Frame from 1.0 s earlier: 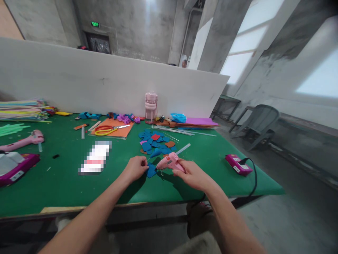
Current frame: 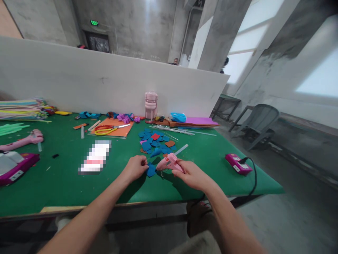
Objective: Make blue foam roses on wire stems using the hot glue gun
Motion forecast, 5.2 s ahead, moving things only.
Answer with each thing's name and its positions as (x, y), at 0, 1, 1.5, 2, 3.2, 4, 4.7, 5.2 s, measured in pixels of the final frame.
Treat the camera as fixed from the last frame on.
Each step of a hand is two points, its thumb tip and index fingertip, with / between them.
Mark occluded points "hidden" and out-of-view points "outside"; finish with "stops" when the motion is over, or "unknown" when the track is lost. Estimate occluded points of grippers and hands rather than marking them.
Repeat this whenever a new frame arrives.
pink hot glue gun: (170, 162) (169, 163) (167, 163) (169, 162) (178, 156) (190, 157) (209, 160) (209, 160)
blue foam petal: (151, 170) (151, 170) (150, 170) (151, 170) (151, 169) (148, 169) (149, 176) (163, 152)
blue foam rose on wire stem: (156, 152) (156, 152) (156, 152) (156, 152) (151, 148) (145, 143) (150, 149) (150, 145)
left hand: (147, 167)/(145, 168) (147, 167)/(146, 169) (147, 167)/(146, 169) (147, 167)/(146, 169) (149, 162)/(146, 165) (144, 162)/(140, 164) (148, 168)/(144, 170) (147, 156)/(149, 162)
right hand: (174, 172)/(171, 169) (172, 173)/(171, 172) (171, 173)/(170, 173) (172, 172)/(172, 172) (183, 161)/(177, 156) (190, 159)/(194, 162) (149, 172)/(150, 173) (166, 152)/(167, 156)

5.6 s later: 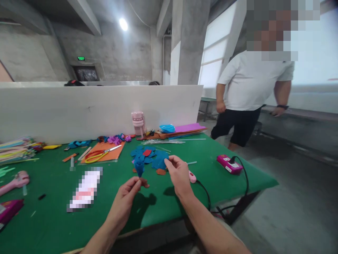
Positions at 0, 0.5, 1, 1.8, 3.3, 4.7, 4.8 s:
blue foam petal: (160, 160) (156, 166) (154, 167) (154, 167) (152, 168) hidden hidden
blue foam rose on wire stem: (139, 166) (145, 174) (150, 173) (150, 173) (149, 173) (140, 172) (139, 172)
left hand: (142, 180)/(146, 184) (150, 185)/(153, 191) (151, 186)/(153, 194) (151, 187)/(152, 194) (150, 185)/(152, 194) (138, 180)/(141, 178) (138, 180)/(141, 178)
right hand: (165, 159)/(165, 163) (161, 164)/(160, 168) (156, 167)/(158, 173) (155, 168)/(156, 173) (156, 167)/(156, 177) (140, 182)/(140, 178) (140, 183)/(140, 179)

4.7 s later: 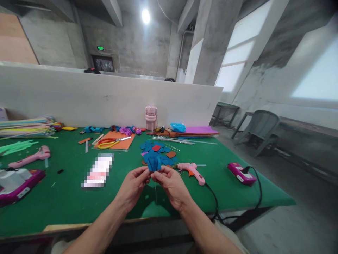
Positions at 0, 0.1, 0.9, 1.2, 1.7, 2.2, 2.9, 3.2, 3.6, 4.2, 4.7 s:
blue foam rose on wire stem: (154, 164) (154, 164) (152, 165) (151, 163) (147, 162) (147, 163) (146, 162) (145, 162) (145, 163) stops
left hand: (152, 171)/(154, 170) (152, 171)/(154, 170) (152, 171)/(151, 172) (153, 172)/(152, 173) (151, 170)/(150, 171) (151, 171)/(151, 172) (152, 172)/(150, 173) (151, 172)/(150, 171) (151, 173)/(150, 171) (146, 173)/(142, 171) (148, 175)/(144, 172)
right hand: (154, 173)/(153, 169) (154, 174)/(153, 170) (152, 174)/(154, 174) (152, 174)/(154, 174) (155, 171)/(154, 167) (154, 171)/(152, 167) (155, 172)/(150, 169) (157, 174)/(149, 169) (156, 177)/(147, 169) (161, 171)/(159, 167) (204, 164)/(207, 171)

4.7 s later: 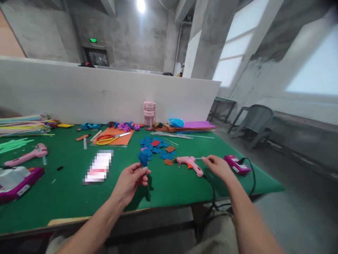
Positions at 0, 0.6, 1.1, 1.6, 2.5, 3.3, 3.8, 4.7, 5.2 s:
pink hot glue gun: (190, 162) (191, 152) (173, 154) (167, 160) (167, 160) (168, 160) (169, 160) (167, 162) (166, 163)
right hand: (202, 157)/(205, 164) (194, 159)/(193, 160) (174, 165)/(170, 160) (169, 171)/(165, 164) (170, 172)/(165, 167) (171, 172)/(167, 163) (172, 172)/(168, 166) (171, 173)/(165, 169) (171, 174)/(164, 170)

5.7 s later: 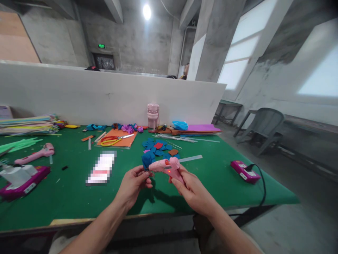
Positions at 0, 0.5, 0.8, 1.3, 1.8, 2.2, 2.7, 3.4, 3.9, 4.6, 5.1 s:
pink hot glue gun: (168, 167) (168, 167) (168, 167) (168, 167) (169, 166) (169, 166) (171, 165) (198, 161) (200, 165) stops
left hand: (152, 172)/(153, 169) (153, 173)/(152, 170) (153, 173)/(152, 170) (153, 173)/(152, 170) (152, 173)/(152, 169) (152, 172)/(152, 169) (152, 172)/(151, 170) (150, 171)/(146, 169) (151, 170)/(145, 165) (153, 170)/(149, 170) (153, 169)/(147, 169)
right hand: (173, 179)/(167, 178) (173, 179)/(167, 176) (172, 179)/(166, 173) (173, 179)/(167, 176) (174, 178)/(168, 177) (173, 179)/(168, 180) (175, 177)/(171, 178) (198, 163)/(201, 169) (174, 166)/(170, 162) (157, 174)/(151, 164) (160, 175)/(154, 162)

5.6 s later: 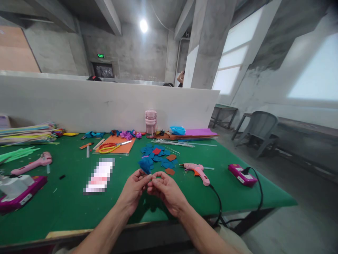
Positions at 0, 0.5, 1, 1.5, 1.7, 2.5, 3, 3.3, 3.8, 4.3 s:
blue foam rose on wire stem: (145, 165) (147, 164) (146, 164) (147, 165) (146, 165) (153, 171) (153, 171) (158, 176) (159, 176) (155, 168)
left hand: (153, 176)/(150, 175) (148, 173)/(149, 171) (150, 173)/(149, 174) (149, 174)/(148, 174) (152, 177)/(153, 176) (157, 184)/(156, 189) (157, 185)/(156, 189) (156, 188)/(157, 189) (158, 189)/(159, 191) (158, 182)/(157, 186)
right hand: (154, 179)/(153, 178) (155, 178)/(154, 175) (152, 181)/(152, 177) (151, 181)/(151, 178) (152, 181)/(153, 181) (155, 178)/(153, 182) (154, 180)/(150, 180) (157, 185)/(153, 181) (157, 185)/(151, 182) (155, 180)/(155, 180)

